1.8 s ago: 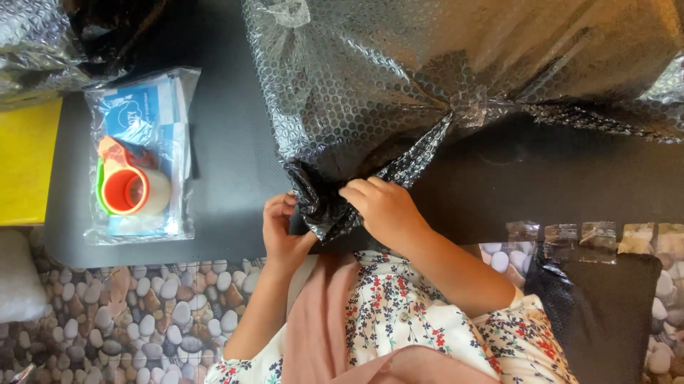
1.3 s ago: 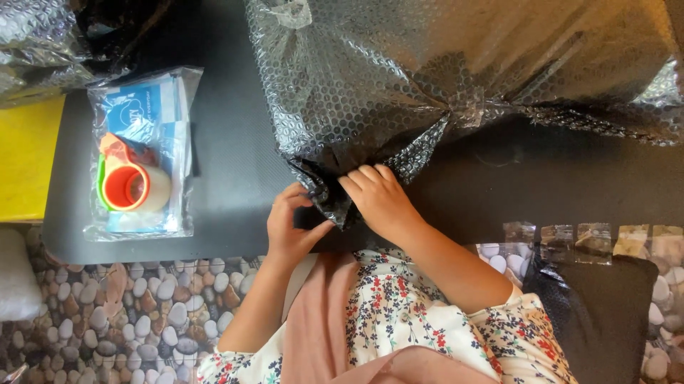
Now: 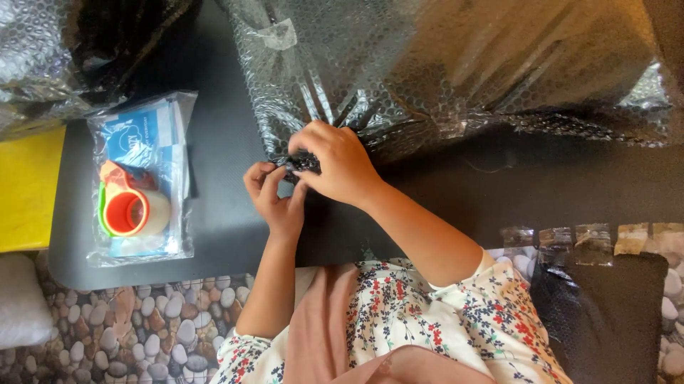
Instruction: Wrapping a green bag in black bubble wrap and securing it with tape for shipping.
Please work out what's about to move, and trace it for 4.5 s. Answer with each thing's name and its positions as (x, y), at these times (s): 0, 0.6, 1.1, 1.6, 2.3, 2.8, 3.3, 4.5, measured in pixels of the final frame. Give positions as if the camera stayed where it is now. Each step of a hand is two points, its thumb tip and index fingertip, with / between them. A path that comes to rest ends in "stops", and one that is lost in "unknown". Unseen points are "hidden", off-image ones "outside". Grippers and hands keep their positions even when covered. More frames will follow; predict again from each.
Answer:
black bubble-wrapped package: (449, 64) (411, 78) (410, 80) (428, 66) (410, 59) (408, 58) (415, 58) (345, 86)
piece of clear tape: (667, 239) (667, 239) (663, 240) (575, 158) (305, 167) (300, 171) hidden hidden
left hand: (305, 175)/(285, 169) (290, 177)/(287, 171) (288, 179)/(287, 170) (286, 178)/(288, 172) (286, 177)/(286, 171) (287, 177)/(288, 170) (312, 201)/(291, 176) (416, 239)/(419, 238)
right hand: (301, 174)/(296, 157) (581, 177)/(597, 173) (673, 243)/(670, 243) (578, 175)/(586, 168) (301, 163)/(304, 158) (302, 172)/(280, 155) (305, 190)/(286, 159) (478, 246)/(492, 237)

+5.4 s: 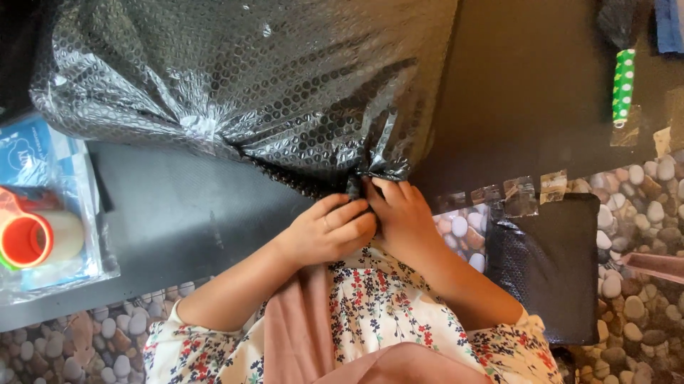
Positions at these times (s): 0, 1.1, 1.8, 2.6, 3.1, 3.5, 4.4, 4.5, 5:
black bubble-wrapped package: (256, 69) (259, 50) (295, 57) (240, 66) (240, 57) (241, 53) (249, 56) (248, 55) (268, 42)
piece of clear tape: (553, 187) (553, 187) (553, 187) (495, 174) (364, 167) (365, 170) (375, 165) (375, 163) (390, 163)
left hand: (372, 227)/(370, 229) (386, 218)/(391, 199) (420, 227)/(415, 189) (421, 226)/(420, 190) (411, 213)/(405, 206) (414, 228)/(411, 208) (266, 226)/(268, 222) (275, 226)/(277, 222) (276, 227)/(278, 214)
right hand: (378, 220)/(367, 187) (387, 179)/(416, 180) (570, 199)/(553, 203) (517, 180)/(527, 187) (370, 162)/(371, 140) (369, 173)/(359, 142) (373, 192)/(366, 170) (373, 190)/(367, 172) outside

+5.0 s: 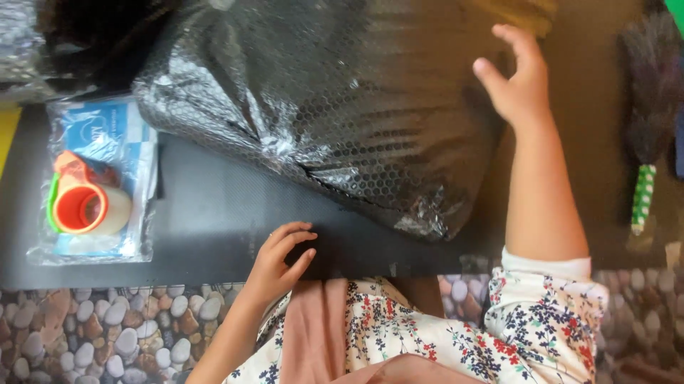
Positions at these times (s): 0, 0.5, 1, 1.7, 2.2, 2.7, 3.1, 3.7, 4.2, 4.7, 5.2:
black bubble-wrapped package: (342, 91) (343, 91) (389, 94) (313, 132) (312, 109) (319, 100) (317, 99) (321, 102) stops
green bag with handles: hidden outside (511, 16) (411, 227) (364, 252) (340, 264) (341, 263) (332, 159) hidden hidden hidden
left hand: (311, 250)/(314, 239) (343, 266)/(339, 218) (338, 273)/(300, 175) (193, 224)/(145, 190) (199, 201)/(147, 168) (186, 185)/(140, 147) (305, 227)/(306, 189) (308, 158)/(307, 150) (332, 207)/(338, 197) (328, 190)/(335, 184) (355, 223)/(349, 179)
right hand: (484, 65)/(495, 32) (498, 29)/(499, 44) (549, 121)/(541, 152) (306, 270)/(289, 227) (385, 45)/(415, 5) (399, 78)/(438, 42) (375, 269)/(358, 236) (357, 173)/(358, 157) (467, 89)/(453, 71) (447, 172)/(459, 161) (385, 170)/(380, 164)

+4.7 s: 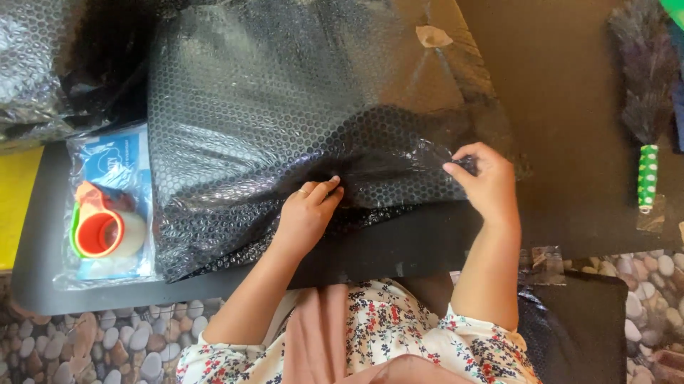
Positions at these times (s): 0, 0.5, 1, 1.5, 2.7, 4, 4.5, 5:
black bubble-wrapped package: (315, 117) (318, 115) (317, 112) (325, 99) (328, 92) (299, 98) (317, 90) (322, 90)
piece of clear tape: (547, 265) (547, 265) (547, 265) (547, 265) (547, 265) (545, 257) (353, 186) (328, 141)
left hand: (332, 198)/(339, 191) (362, 227)/(351, 186) (352, 217)/(350, 219) (343, 159)/(338, 162) (350, 191)/(343, 162) (338, 174)/(321, 149) (331, 171)/(322, 147) (328, 174)/(320, 148)
right hand: (446, 170)/(456, 157) (384, 173)/(379, 167) (369, 192)/(377, 160) (398, 176)/(390, 162) (348, 164)/(333, 141) (560, 267)/(558, 268) (357, 181)/(369, 176) (334, 142)/(316, 105)

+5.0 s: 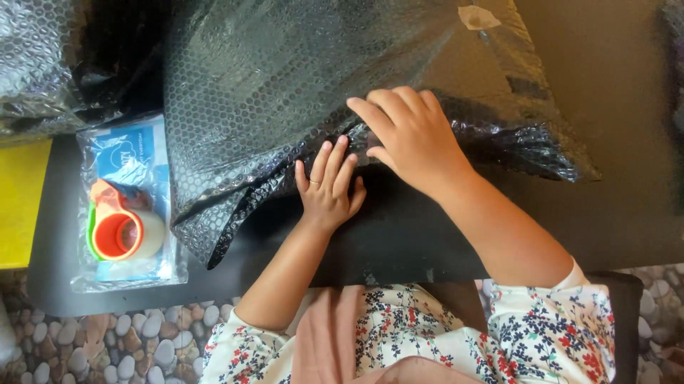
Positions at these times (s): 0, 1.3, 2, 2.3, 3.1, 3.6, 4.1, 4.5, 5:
black bubble-wrapped package: (353, 85) (353, 91) (377, 115) (375, 117) (382, 99) (382, 104) (329, 116) (331, 121) (357, 131)
piece of clear tape: (366, 146) (379, 143) (432, 144) (431, 148) (431, 145) (431, 147) (435, 148) (428, 148) (439, 151)
piece of clear tape: (552, 271) (552, 271) (552, 271) (552, 271) (552, 271) (552, 271) (552, 271) (562, 272) (510, 267)
left hand: (358, 177)/(352, 151) (197, 204)/(185, 191) (272, 275)/(266, 283) (319, 277)/(308, 259) (285, 238)/(269, 225) (262, 224)/(257, 224) (265, 222)/(267, 217) (261, 224)/(266, 220) (265, 226)/(273, 222)
right hand: (370, 146)/(356, 107) (319, 216)/(308, 194) (340, 272)/(319, 264) (350, 272)/(338, 271) (276, 231)/(276, 229) (301, 215)/(300, 185) (596, 266)/(616, 261) (564, 285)/(566, 289) (526, 272)/(523, 293)

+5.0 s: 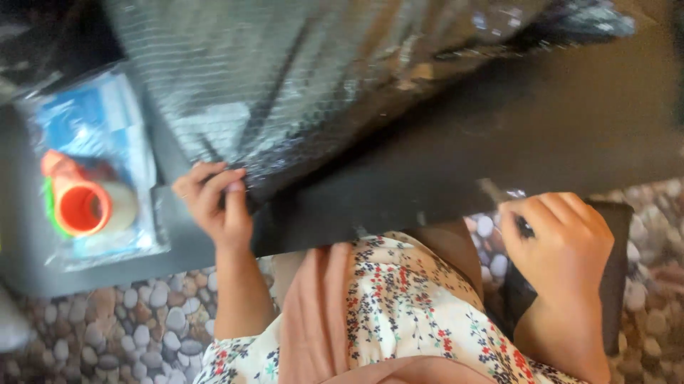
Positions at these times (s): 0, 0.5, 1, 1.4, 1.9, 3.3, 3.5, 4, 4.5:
black bubble-wrapped package: (321, 59) (334, 31) (311, 23) (315, 23) (339, 31) (290, 51) stops
piece of clear tape: (415, 73) (401, 61) (392, 59) (396, 59) (405, 66) (253, 124) stops
piece of clear tape: (496, 193) (232, 165) (226, 165) (246, 162) hidden hidden hidden hidden hidden
left hand: (232, 178)/(241, 174) (233, 177)/(240, 172) (237, 178)/(244, 171) (234, 179)/(243, 169) (297, 192)/(265, 167) (385, 208)/(399, 192) (396, 215)/(392, 198) (385, 213)/(383, 198) (400, 202)/(393, 204)
right hand: (513, 197)/(511, 219) (243, 180)/(261, 156) (245, 172)/(209, 151) (259, 168)/(233, 137) (339, 162)/(344, 106) (466, 211)/(468, 183) (451, 217)/(451, 191) (432, 234)/(429, 203) (408, 200)/(414, 193)

